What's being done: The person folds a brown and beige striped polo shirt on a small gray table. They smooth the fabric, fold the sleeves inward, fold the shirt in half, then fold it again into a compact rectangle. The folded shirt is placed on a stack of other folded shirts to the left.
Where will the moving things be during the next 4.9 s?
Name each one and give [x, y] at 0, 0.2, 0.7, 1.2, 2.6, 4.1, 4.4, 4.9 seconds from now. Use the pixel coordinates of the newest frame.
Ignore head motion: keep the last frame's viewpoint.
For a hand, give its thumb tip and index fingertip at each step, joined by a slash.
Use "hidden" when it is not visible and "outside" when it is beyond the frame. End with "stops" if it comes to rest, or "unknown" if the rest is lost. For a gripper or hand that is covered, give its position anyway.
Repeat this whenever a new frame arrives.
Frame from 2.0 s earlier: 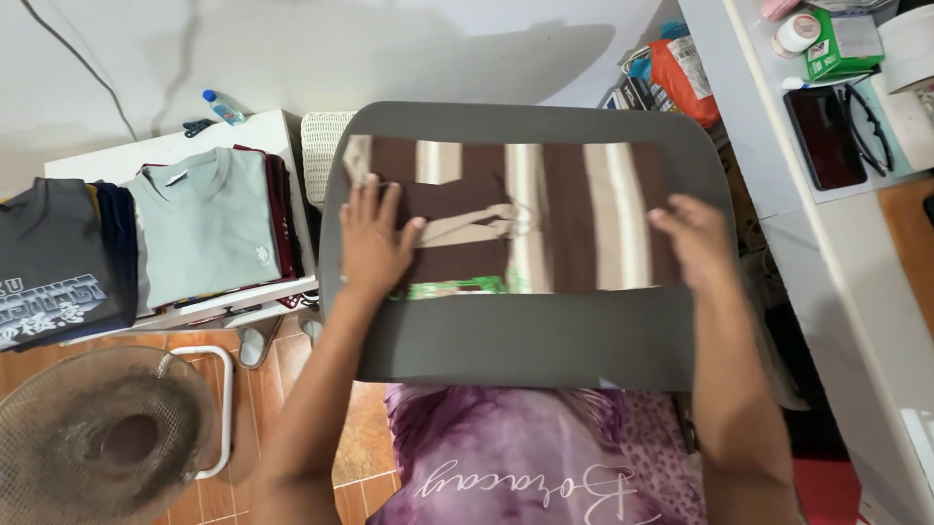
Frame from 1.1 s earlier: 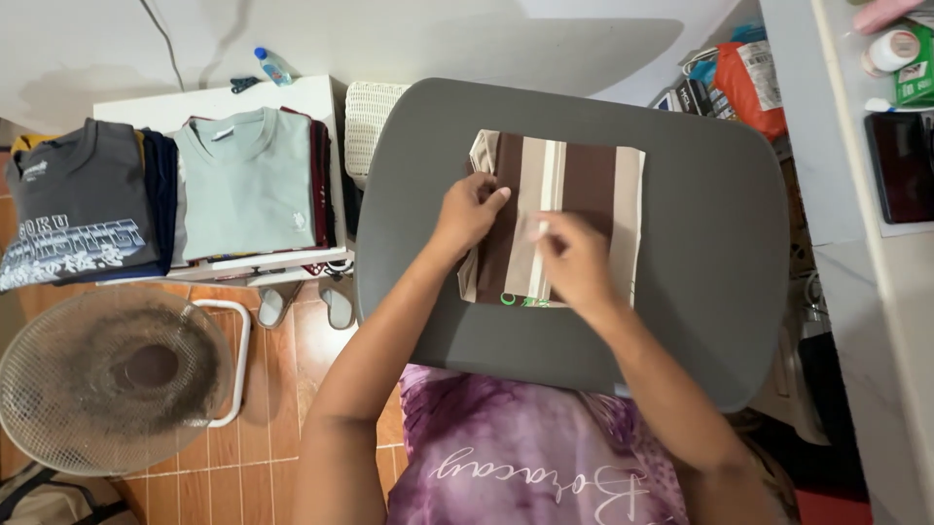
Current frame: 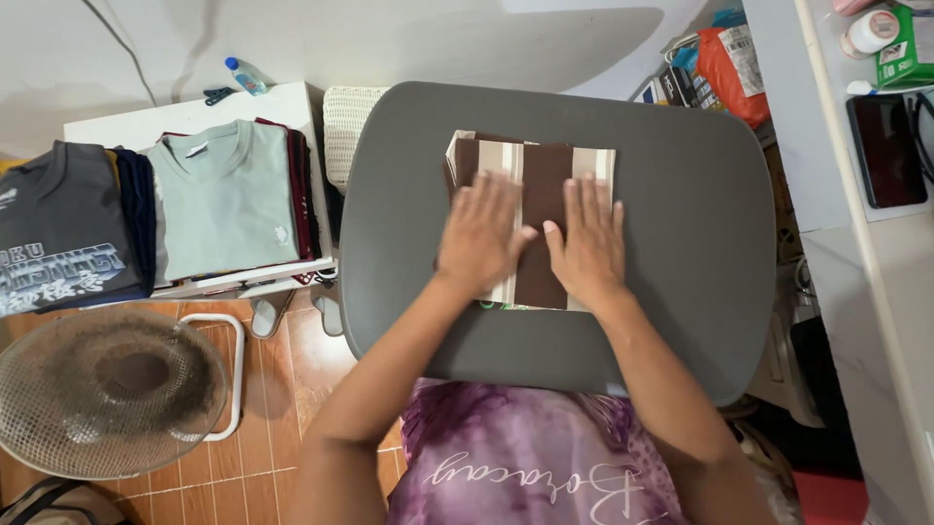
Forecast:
left hand: [536, 232]/[521, 183] [498, 208]/[468, 164] [510, 189]/[492, 142] [556, 272]/[543, 209] [565, 197]/[550, 154] [564, 210]/[539, 156] [501, 191]/[456, 142] [531, 274]/[518, 210]
right hand: [551, 224]/[567, 182] [564, 226]/[597, 188] [550, 194]/[574, 151] [546, 278]/[551, 224] [553, 200]/[563, 152] [564, 193]/[589, 154] [588, 222]/[616, 185] [546, 275]/[575, 221]

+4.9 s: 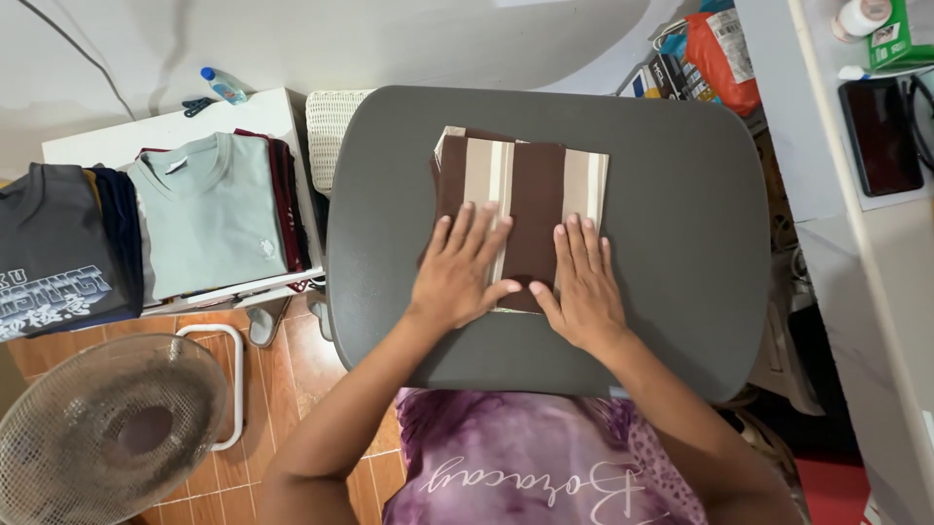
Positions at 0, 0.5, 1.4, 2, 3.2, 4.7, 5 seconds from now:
brown and beige striped polo shirt: [518, 223] [518, 223] [518, 223] [518, 223] [466, 213] [473, 217] [473, 217]
left hand: [519, 282]/[505, 216] [476, 224]/[454, 175] [506, 177]/[493, 137] [517, 269]/[507, 217] [401, 218]/[387, 192] [508, 263]/[471, 203] [518, 280]/[463, 213]
right hand: [537, 281]/[564, 226] [500, 286]/[506, 236] [540, 175]/[568, 134] [577, 232]/[622, 187] [469, 320]/[457, 294] [511, 273]/[510, 236] [497, 235]/[509, 171]

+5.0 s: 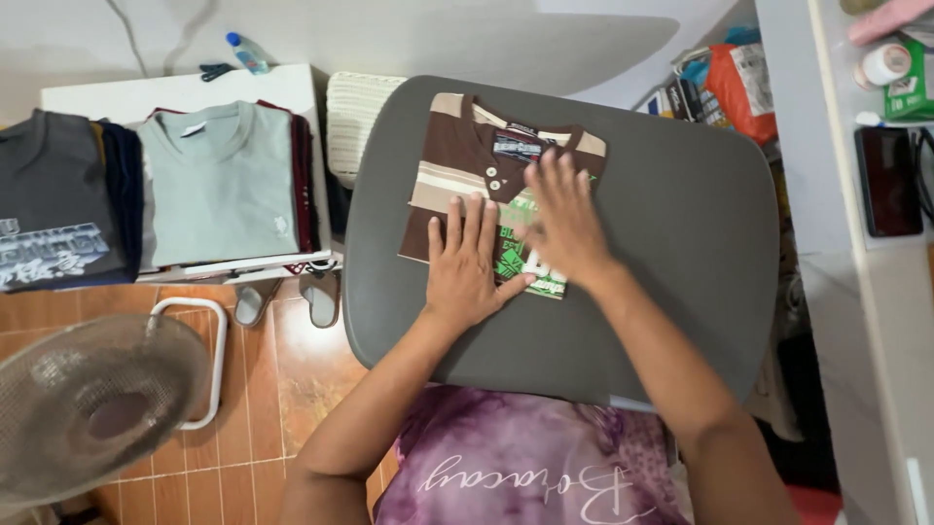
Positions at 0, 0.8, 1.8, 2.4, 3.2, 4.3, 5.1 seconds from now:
left hand: [532, 275]/[485, 203] [528, 298]/[470, 218] [491, 272]/[415, 204] [482, 269]/[414, 202] [491, 273]/[416, 210] [534, 316]/[482, 236] [454, 197]/[435, 161]
right hand: [512, 229]/[531, 167] [510, 265]/[517, 215] [430, 242]/[413, 181] [434, 253]/[425, 194] [506, 215]/[518, 156] [510, 222]/[527, 162] [548, 235]/[589, 197]

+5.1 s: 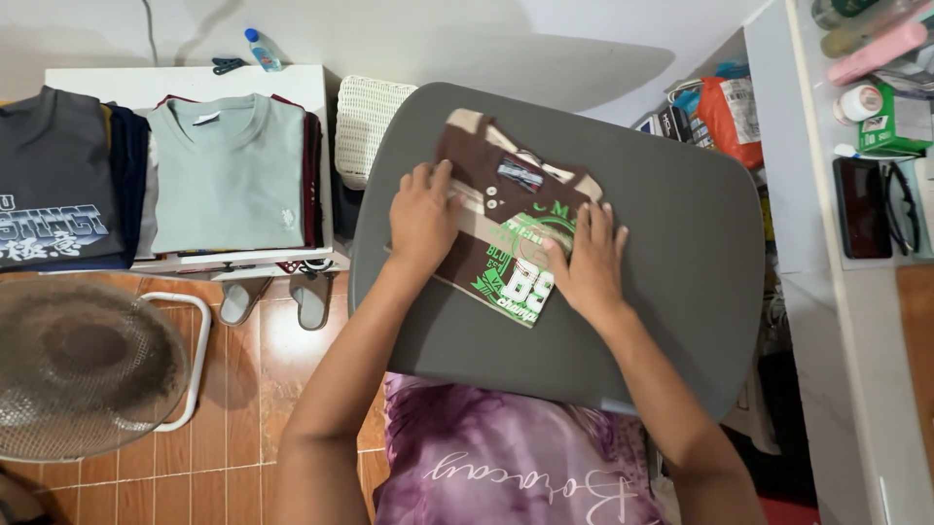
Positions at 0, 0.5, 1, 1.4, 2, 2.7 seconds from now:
brown and beige striped polo shirt: [505, 217] [463, 221] [449, 218] [438, 221] [411, 224] [333, 221]
left hand: [463, 200]/[447, 163] [411, 222]/[379, 182] [396, 214]/[380, 181] [375, 224]/[370, 190] [349, 230]/[345, 204] [264, 237]/[262, 203]
right hand: [550, 243]/[591, 210] [507, 218]/[525, 175] [491, 212]/[496, 178] [480, 211]/[483, 177] [450, 209]/[446, 177] [370, 202]/[357, 173]

